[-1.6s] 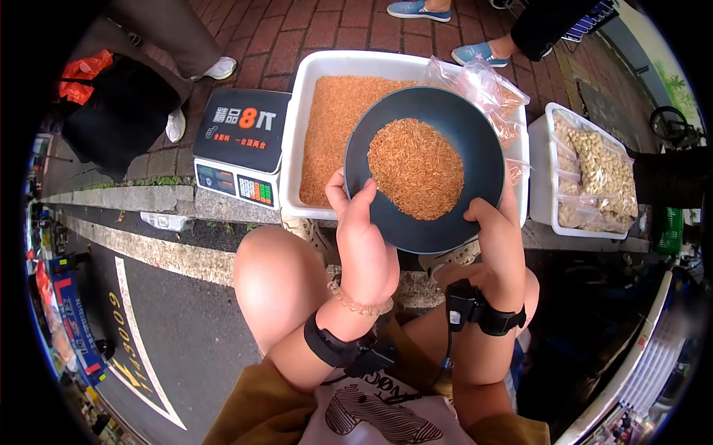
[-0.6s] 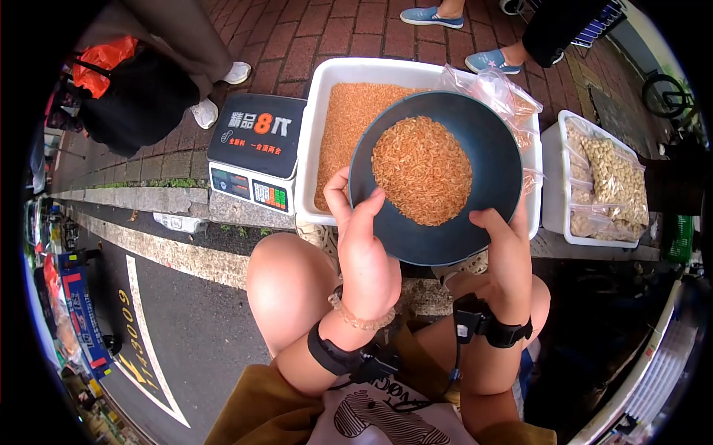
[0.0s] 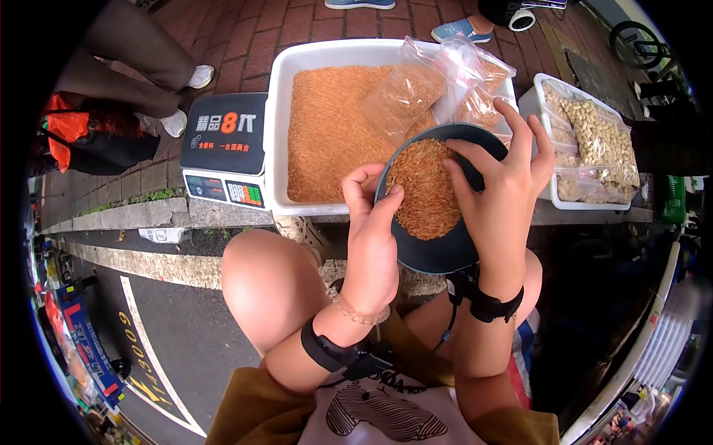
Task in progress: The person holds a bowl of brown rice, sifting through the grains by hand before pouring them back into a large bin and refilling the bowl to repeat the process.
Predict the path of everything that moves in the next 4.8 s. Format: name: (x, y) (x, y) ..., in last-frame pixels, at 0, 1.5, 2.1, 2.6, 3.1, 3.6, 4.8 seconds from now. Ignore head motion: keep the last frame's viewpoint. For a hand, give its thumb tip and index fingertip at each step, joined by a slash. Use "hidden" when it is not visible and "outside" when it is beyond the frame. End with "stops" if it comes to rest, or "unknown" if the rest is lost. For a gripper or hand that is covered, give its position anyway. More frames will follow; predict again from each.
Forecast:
dark teal bowl of brown rice: (443, 198) (440, 201) (333, 154) (340, 153) (371, 151) (389, 141) (373, 136)
left hand: (395, 187)/(382, 164) (392, 191)/(379, 166) (283, 171)/(281, 156) (283, 169)/(283, 151) (308, 168)/(302, 152) (339, 177)/(315, 153) (338, 161)/(298, 134)
right hand: (464, 160)/(464, 146) (453, 158)/(454, 149) (483, 141)/(486, 136) (475, 144)/(476, 141) (462, 128)/(428, 112) (492, 118)/(451, 89) (420, 166)/(419, 126)

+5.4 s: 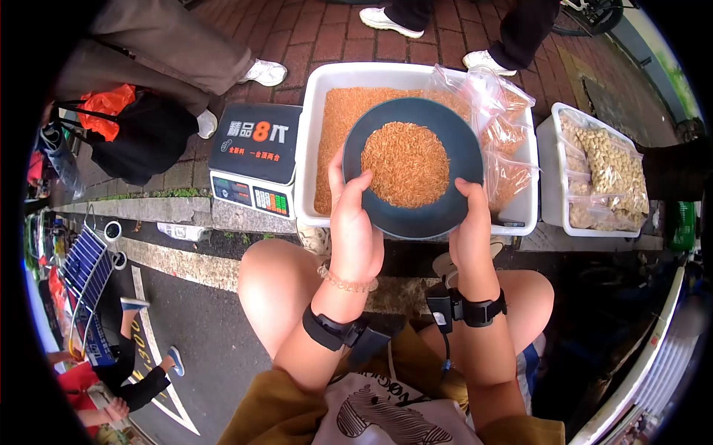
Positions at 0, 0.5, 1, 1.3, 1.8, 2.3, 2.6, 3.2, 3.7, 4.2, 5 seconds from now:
dark teal bowl of brown rice: (412, 168) (411, 172) (417, 171) (416, 172) (417, 166) (409, 169) (438, 198) (438, 202) (439, 205) (437, 205) (415, 193)
left hand: (365, 170)/(356, 141) (359, 162)/(359, 143) (355, 163)/(369, 145) (349, 165)/(368, 147) (352, 164)/(367, 144) (346, 167)/(357, 145) (385, 176)/(395, 153) unknown
right hand: (460, 179)/(455, 149) (453, 180)/(455, 152) (462, 184)/(472, 144) (464, 190)/(472, 147) (477, 179)/(467, 157) (476, 165)/(499, 132) (456, 184)/(457, 167) (442, 188)/(445, 175) (445, 187)/(447, 176) (448, 184)/(447, 177) (508, 146)/(511, 146)

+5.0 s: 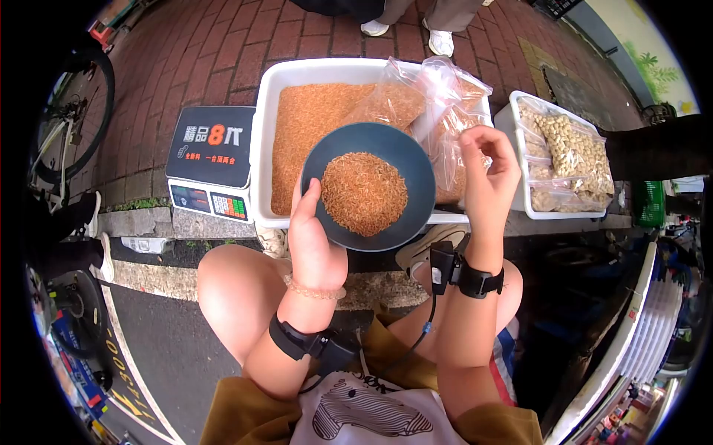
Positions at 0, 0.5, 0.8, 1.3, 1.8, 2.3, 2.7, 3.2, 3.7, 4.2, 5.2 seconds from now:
dark teal bowl of brown rice: (369, 187) (327, 173) (334, 175) (345, 173) (342, 168) (383, 148) (362, 162) (352, 161) (361, 155) (364, 150) (364, 160)
left hand: (315, 178)/(320, 159) (271, 177)/(276, 160) (277, 176)/(284, 158) (278, 176)/(286, 153) (271, 174)/(293, 153) (333, 183)/(310, 157) (322, 187)/(302, 146) (296, 187)/(286, 147) (315, 202)/(293, 143) (329, 209)/(296, 143) (338, 209)/(315, 155)
right hand: (462, 133)/(465, 133) (453, 155)/(457, 155) (453, 159)/(456, 158) (435, 162)/(415, 158) (435, 157)/(413, 149) (438, 167)/(444, 124) (423, 178)/(418, 132) (408, 189)/(417, 137) (403, 183)/(400, 155) (406, 196)/(419, 144) (407, 185)/(416, 143)

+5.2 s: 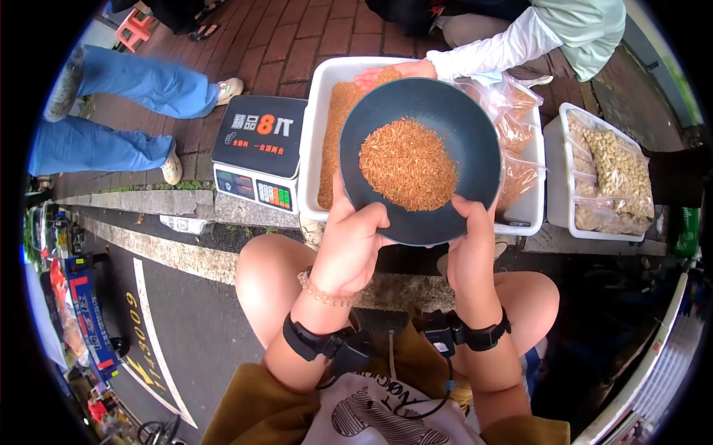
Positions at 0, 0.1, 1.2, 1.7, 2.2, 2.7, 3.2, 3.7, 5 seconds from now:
dark teal bowl of brown rice: (420, 161) (420, 154) (433, 154) (421, 157) (418, 153) (427, 151) (426, 153) (432, 152) (448, 185)
left hand: (391, 208)/(370, 153) (393, 203)/(377, 150) (390, 208)/(383, 165) (383, 211)/(357, 153) (399, 191)/(369, 146) (397, 208)/(377, 142) (396, 207)/(374, 144) (397, 206)/(386, 160) (408, 220)/(396, 147)
right hand: (462, 191)/(472, 149) (458, 187)/(461, 152) (479, 200)/(472, 176) (479, 191)/(490, 155) (447, 194)/(462, 151) (446, 212)/(485, 146) (443, 211)/(481, 149) (447, 220)/(477, 160) (450, 179)/(444, 141)

